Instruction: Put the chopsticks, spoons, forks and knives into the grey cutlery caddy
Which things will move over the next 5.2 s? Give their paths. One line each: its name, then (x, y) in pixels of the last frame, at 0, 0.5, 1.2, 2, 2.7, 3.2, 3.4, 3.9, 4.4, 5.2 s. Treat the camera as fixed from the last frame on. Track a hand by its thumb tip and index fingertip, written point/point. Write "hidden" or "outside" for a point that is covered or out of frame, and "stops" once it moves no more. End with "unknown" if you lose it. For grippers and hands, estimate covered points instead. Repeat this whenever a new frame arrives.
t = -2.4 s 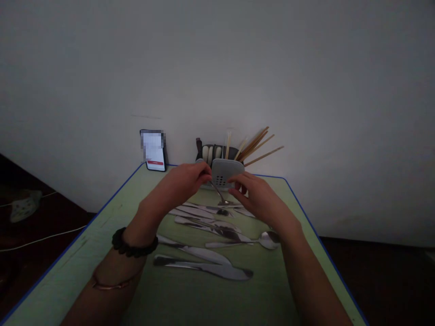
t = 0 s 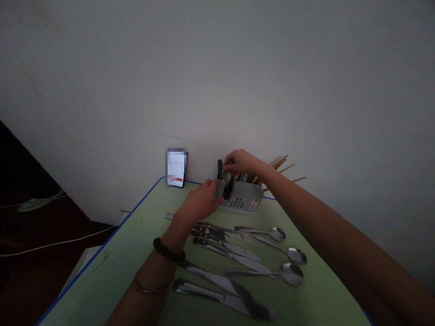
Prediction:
steel spoon: (260, 231) (260, 231) (260, 231) (257, 236) (255, 233) (254, 233) (254, 232) (256, 233) (256, 236) (272, 229)
left hand: (221, 197)/(219, 183) (221, 198)/(219, 182) (238, 253)/(235, 234) (236, 232)/(237, 229) (241, 229)/(236, 231) (239, 229)/(238, 231) (238, 229)/(238, 231) (239, 227)/(233, 237) (238, 228)/(233, 240) (237, 225)/(238, 228)
right hand: (226, 168)/(225, 171) (228, 164)/(225, 160) (257, 252)/(254, 229) (250, 236)/(252, 234) (257, 237)/(247, 228) (258, 237)/(245, 223) (258, 237)/(246, 222) (258, 237)/(245, 224) (256, 234)/(249, 228) (276, 221)/(268, 220)

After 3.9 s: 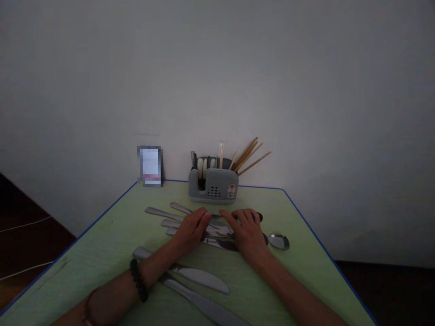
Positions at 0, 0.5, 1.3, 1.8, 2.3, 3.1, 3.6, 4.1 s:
steel spoon: (226, 216) (226, 218) (233, 204) (227, 172) (212, 190) (198, 158) (206, 169) (206, 170)
left hand: (211, 213)/(205, 224) (208, 213)/(205, 227) (208, 211)/(212, 215) (205, 207)/(207, 213) (203, 204)/(209, 206) (198, 198)/(203, 210) (201, 200)/(204, 213) (204, 205)/(206, 217)
right hand: (235, 222)/(220, 210) (232, 219)/(224, 214) (238, 196)/(235, 199) (237, 164)/(238, 170) (213, 179)/(219, 186) (202, 145)/(203, 150) (210, 162)/(208, 161) (207, 160)/(211, 165)

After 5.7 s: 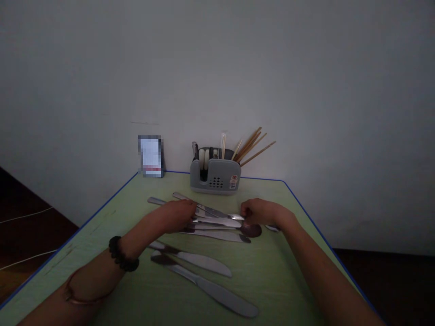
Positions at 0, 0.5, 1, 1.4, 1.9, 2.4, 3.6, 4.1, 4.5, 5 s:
steel spoon: (254, 222) (252, 204) (232, 188) (230, 189) (226, 183) (238, 171) (234, 162) (198, 148) (199, 156) (204, 160)
left hand: (189, 219)/(192, 216) (198, 214)/(201, 214) (220, 215)/(222, 211) (207, 198)/(212, 195) (207, 196)/(210, 197) (210, 200)/(213, 202) (209, 200)/(208, 188) (203, 200)/(204, 186) stops
right hand: (249, 223)/(244, 219) (237, 197)/(241, 203) (235, 177)/(230, 183) (234, 176)/(230, 186) (228, 175)/(230, 178) (249, 158)/(247, 163) (253, 155)/(251, 159) (199, 134)/(199, 138) (194, 156)/(194, 156) (202, 150)/(203, 148)

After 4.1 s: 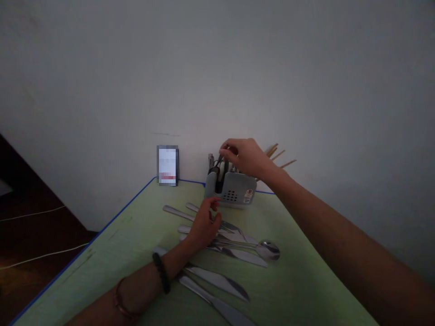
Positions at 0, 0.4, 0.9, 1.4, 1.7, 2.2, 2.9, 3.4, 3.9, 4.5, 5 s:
steel spoon: (219, 163) (216, 169) (220, 173) (222, 178) hidden hidden hidden hidden hidden hidden hidden
long steel spoon: (245, 244) (245, 244) (245, 244) (245, 244) (245, 244) (230, 234) (245, 234) (270, 211) (252, 195) (247, 187) (263, 172)
left hand: (217, 214)/(220, 200) (216, 215)/(218, 201) (216, 216)/(220, 202) (219, 218)/(224, 209) (219, 225)/(223, 215) (208, 236)/(208, 234) (217, 214)/(215, 216) (218, 197)/(204, 207) (229, 220)/(233, 206) (230, 211)/(222, 213) (213, 217)/(210, 219)
right hand: (222, 150)/(220, 153) (210, 169)/(210, 169) (219, 163)/(219, 161) (246, 195)/(242, 195) (244, 233)/(240, 230) (245, 226)/(241, 226) (250, 231)/(246, 237) (251, 203)/(252, 208) (251, 185)/(245, 191) (265, 164)/(258, 173) (285, 154)/(274, 165)

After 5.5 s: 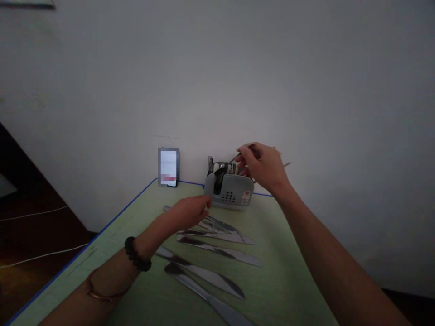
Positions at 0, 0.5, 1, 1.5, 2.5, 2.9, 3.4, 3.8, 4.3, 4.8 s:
long steel spoon: (232, 162) (221, 171) (222, 173) (221, 176) hidden hidden hidden hidden hidden hidden
steel fork: (209, 227) (209, 227) (209, 227) (202, 224) (198, 194) (220, 168) (211, 170) (209, 169) (210, 164) (210, 164)
left hand: (207, 210)/(209, 208) (210, 220)/(207, 217) (208, 225)/(207, 220) (204, 234)/(205, 225) (195, 216)/(197, 207) (200, 208)/(201, 197) (206, 201)/(206, 175) (205, 202)/(206, 176) (205, 208)/(205, 183) (204, 257)/(208, 225)
right hand: (241, 148)/(238, 156) (224, 160)/(224, 166) (229, 166)/(226, 164) (242, 185)/(243, 177) (206, 200)/(202, 193) (217, 166)/(215, 161) (209, 163)/(208, 164) (206, 165)/(206, 163) (221, 172)/(215, 168) (225, 247)/(221, 226)

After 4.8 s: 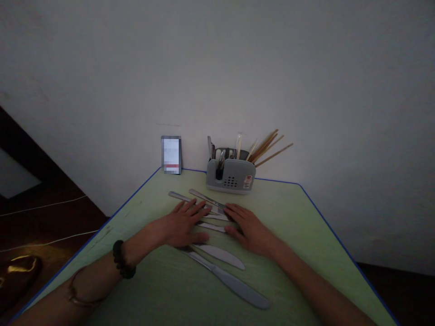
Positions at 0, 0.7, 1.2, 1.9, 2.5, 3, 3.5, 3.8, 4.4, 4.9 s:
large steel fork: (194, 202) (194, 202) (215, 203) (217, 207) (228, 204) (229, 185) (249, 157) (254, 143) (230, 106) (221, 148)
large steel table knife: (217, 271) (235, 240) (228, 239) stops
steel table knife: (206, 248) (238, 244) (236, 235) stops
steel table knife: (217, 227) (236, 228) (237, 222) stops
steel table knife: (213, 201) (213, 201) (213, 201) (223, 206) (229, 208) (235, 210) stops
left hand: (208, 235)/(211, 208) (214, 216)/(215, 196) (207, 204)/(213, 197) (194, 201)/(198, 194) (206, 203)/(209, 195) (216, 170)/(215, 178) (221, 155)/(220, 160) (223, 166)/(228, 173) (208, 163)/(210, 159) (207, 165)/(210, 162)
right hand: (227, 226)/(223, 209) (245, 243)/(245, 209) (233, 209)/(232, 198) (246, 205)/(240, 205) (246, 201)/(241, 207) (242, 183)/(240, 188) (245, 151)/(244, 158) (256, 138)/(251, 141) (232, 94)/(236, 96) (217, 136)/(218, 134)

